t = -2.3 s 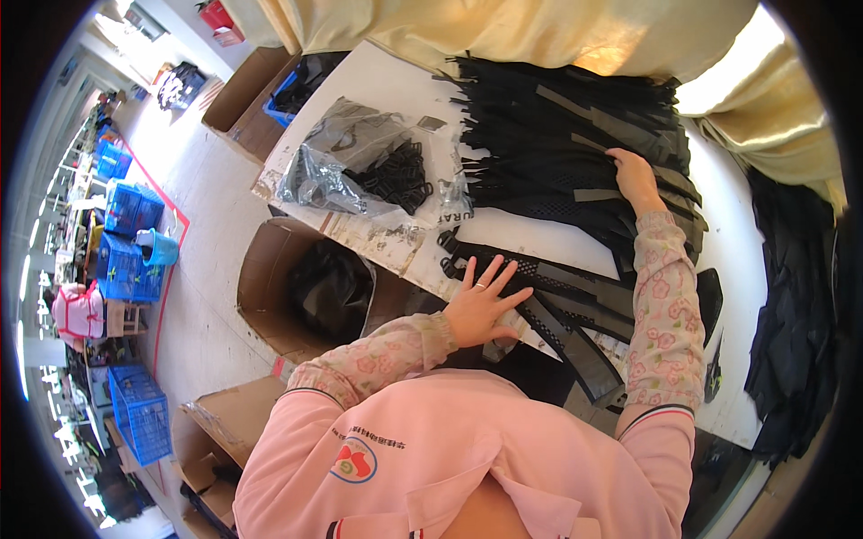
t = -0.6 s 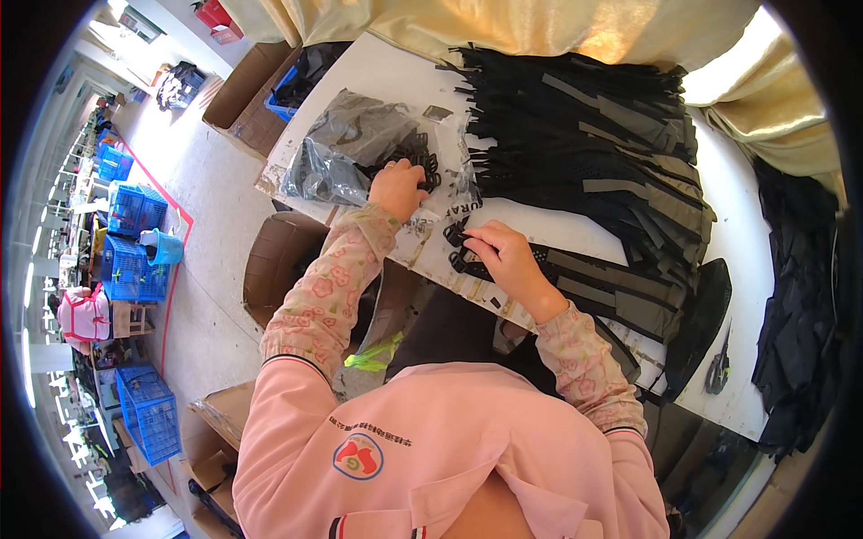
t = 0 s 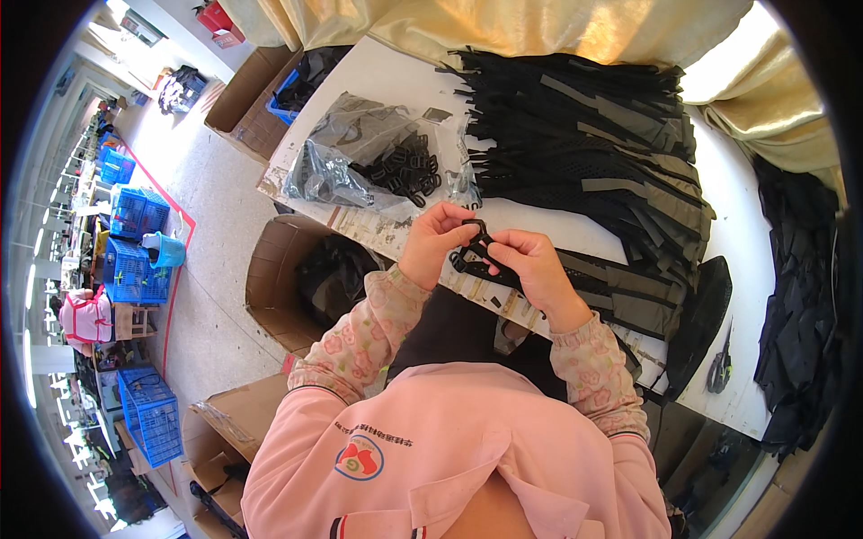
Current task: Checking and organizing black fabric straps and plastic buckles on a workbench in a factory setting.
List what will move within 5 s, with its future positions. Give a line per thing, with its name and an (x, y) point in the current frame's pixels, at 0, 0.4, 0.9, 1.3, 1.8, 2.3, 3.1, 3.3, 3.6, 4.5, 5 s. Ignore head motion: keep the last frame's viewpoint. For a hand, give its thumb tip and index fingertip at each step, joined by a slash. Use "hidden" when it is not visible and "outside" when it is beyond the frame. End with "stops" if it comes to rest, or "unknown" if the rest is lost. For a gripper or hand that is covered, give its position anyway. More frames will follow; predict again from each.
black mesh strap with grey webbing: (574, 283) (576, 289) (580, 288) (584, 289) (586, 293) (537, 309) (582, 305) (579, 311) (590, 310) (591, 313) (562, 324)
black plastic buckle: (475, 230) (481, 242) (495, 240) (501, 247) (503, 255) (503, 259) (504, 240) (507, 243) (508, 250) (505, 267) (493, 272)
left hand: (471, 230)/(473, 214) (478, 242)/(481, 227) (483, 255)/(488, 241) (487, 258)/(492, 246) (490, 264)/(498, 254) (491, 264)/(499, 254) (488, 237)/(492, 239) (495, 239)/(497, 248) (503, 244)/(503, 244) (513, 287)/(514, 262) (508, 289)/(510, 275)
right hand: (491, 248)/(480, 244) (493, 253)/(485, 256) (505, 244)/(497, 245) (512, 252)/(502, 253) (511, 261)/(504, 263) (512, 269)/(504, 269) (508, 266)/(506, 260) (511, 262)/(509, 258) (508, 270)/(519, 259) (518, 267)/(536, 258) (522, 271)/(515, 267)

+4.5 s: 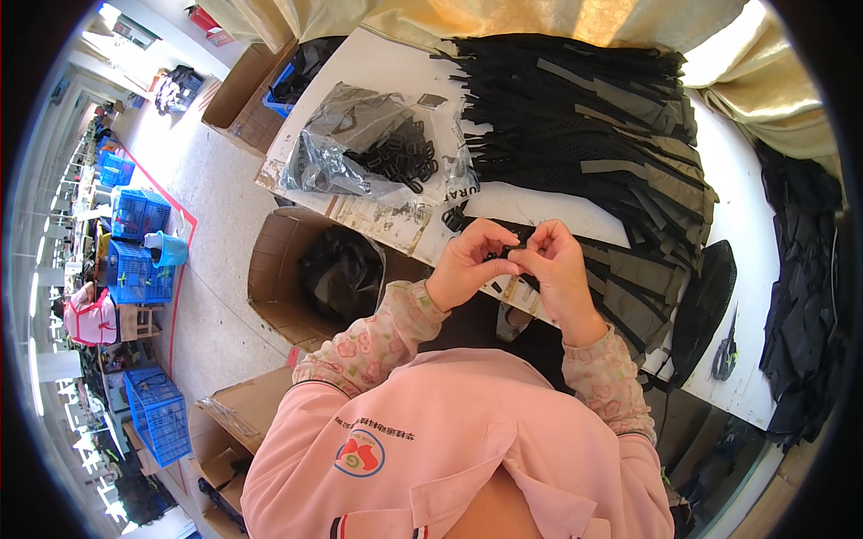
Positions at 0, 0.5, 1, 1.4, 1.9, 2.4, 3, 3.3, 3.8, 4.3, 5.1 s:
black mesh strap with grey webbing: (593, 296) (564, 308) (565, 307) (591, 302) (594, 304) (600, 305) (595, 299) (547, 312) (565, 308) (567, 296) (563, 299)
black plastic buckle: (504, 251) (492, 256) (490, 256) (492, 236) (497, 244) (506, 248) (509, 256) (511, 260) (516, 247) (520, 234) (433, 238)
left hand: (513, 271)/(513, 245) (508, 273)/(509, 258) (505, 279)/(499, 259) (491, 230)/(479, 223) (491, 233)/(482, 227) (503, 247)/(494, 236) (497, 263)/(496, 251) (523, 275)/(515, 250) (519, 278)/(515, 262) (515, 272)/(506, 241) (454, 254)/(435, 250)
right hand: (517, 250)/(535, 241) (521, 255)/(514, 250) (518, 261)/(511, 253) (502, 256)/(516, 249) (507, 253)/(510, 249) (503, 269)/(518, 275) (508, 266)/(515, 266) (534, 252)/(537, 254) (526, 254)/(528, 258) (540, 211)/(536, 222) (638, 140)/(635, 122)

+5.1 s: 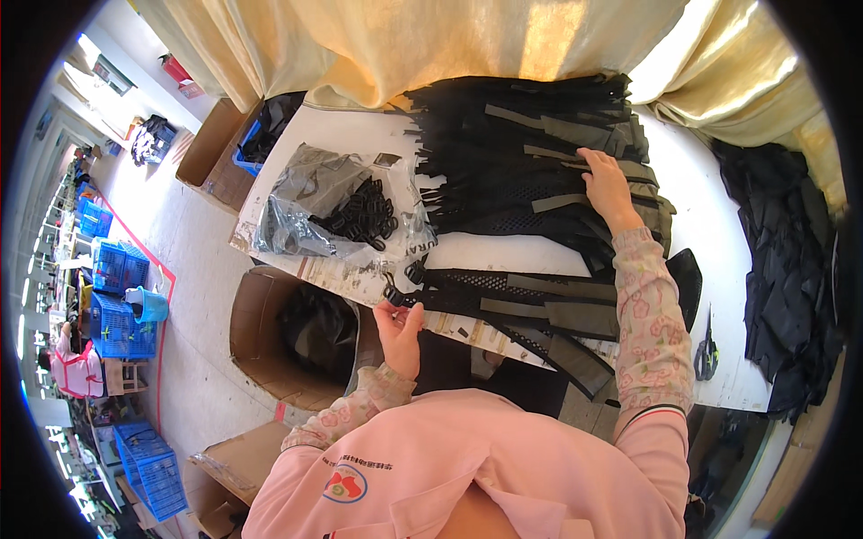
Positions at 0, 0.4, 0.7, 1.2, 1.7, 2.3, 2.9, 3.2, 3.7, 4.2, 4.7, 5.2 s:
black mesh strap with grey webbing: (556, 205) (551, 206) (528, 266) (541, 303) (523, 302) (539, 311) (506, 334) (506, 335) (516, 342) (549, 331) (549, 330) (557, 336)
black plastic buckle: hidden hidden hidden hidden hidden (423, 267) (448, 283) (451, 281) (457, 288) (464, 285) (465, 291) (477, 294)
left hand: (418, 307)/(401, 304) (442, 320)/(452, 335) (458, 246)/(478, 247) (436, 278)/(441, 276) (386, 236)/(387, 221) (415, 258)/(416, 258) (436, 268)/(446, 278) (440, 267)/(447, 278) (448, 272)/(453, 281) (458, 271)/(455, 279) (459, 268)/(455, 274) (470, 283)/(466, 285)
right hand: (586, 171)/(582, 154) (580, 172)/(572, 158) (560, 294)/(547, 282) (479, 301)/(477, 271) (448, 288)/(436, 275) (453, 285)/(448, 275) (461, 293)/(454, 291) (470, 287)/(464, 281) (470, 300)/(470, 296) (473, 295)/(470, 290) (478, 300)/(468, 290) (483, 306)/(489, 309)

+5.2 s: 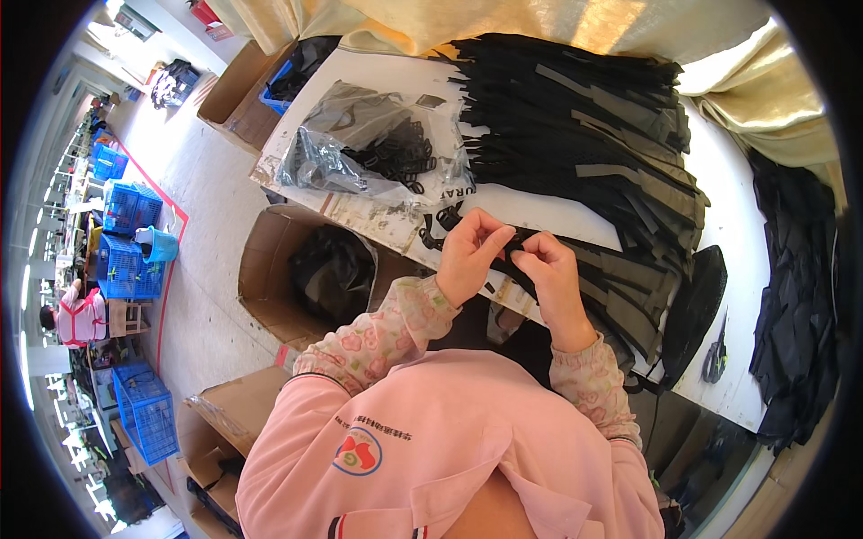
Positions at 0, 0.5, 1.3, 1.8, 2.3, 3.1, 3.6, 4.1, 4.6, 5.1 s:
black mesh strap with grey webbing: (585, 302) (554, 305) (554, 302) (572, 303) (548, 289) (572, 267) (572, 267) hidden hidden hidden
black mesh strap with grey webbing: hidden hidden hidden hidden hidden (597, 175) (594, 227) (544, 284) (558, 259) (580, 268)
black plastic buckle: (512, 244) (516, 247) (521, 252) (505, 239) (491, 227) (451, 215) (451, 215) hidden hidden hidden
left hand: (508, 231)/(503, 233) (532, 262)/(526, 247) (533, 268)/(521, 244) (528, 290)/(528, 276) (507, 253)/(490, 212) (448, 244)/(428, 225) (525, 238)/(541, 218) (484, 219)/(480, 219) (420, 174)/(414, 160) (449, 191)/(456, 197)
right hand: (517, 257)/(523, 261) (534, 260)/(530, 258) (536, 234)/(524, 245) (535, 227)/(532, 236) (520, 212)/(517, 218) (611, 170)/(619, 155) (624, 242)/(632, 231) (532, 250)/(541, 221) (478, 232)/(469, 217) (495, 224)/(488, 212)

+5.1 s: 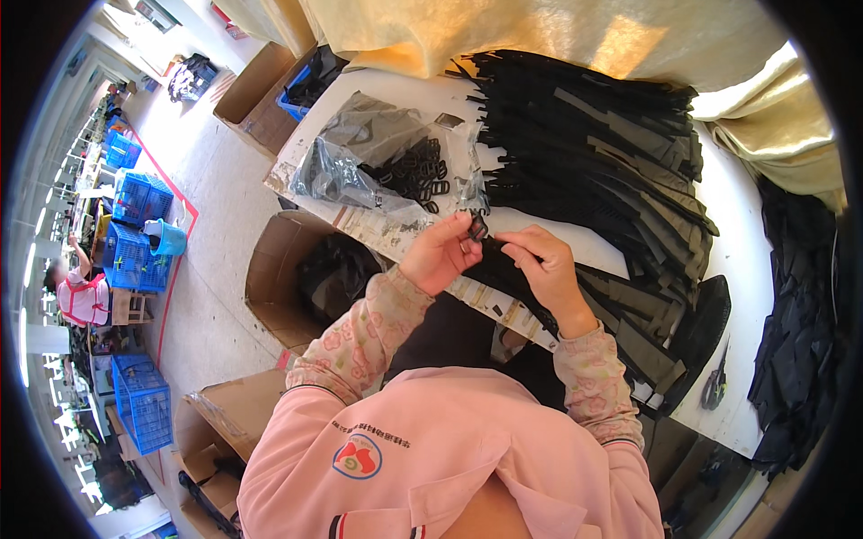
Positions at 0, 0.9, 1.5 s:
black mesh strap with grey webbing: (588, 299) (596, 315) (595, 317)
black plastic buckle: (477, 229) (503, 256) (507, 256)
left hand: (464, 217)/(470, 223) (498, 242)/(499, 250) (498, 242)/(500, 251)
right hand: (507, 252)/(502, 239) (518, 268)/(517, 262) (516, 273)/(517, 265)

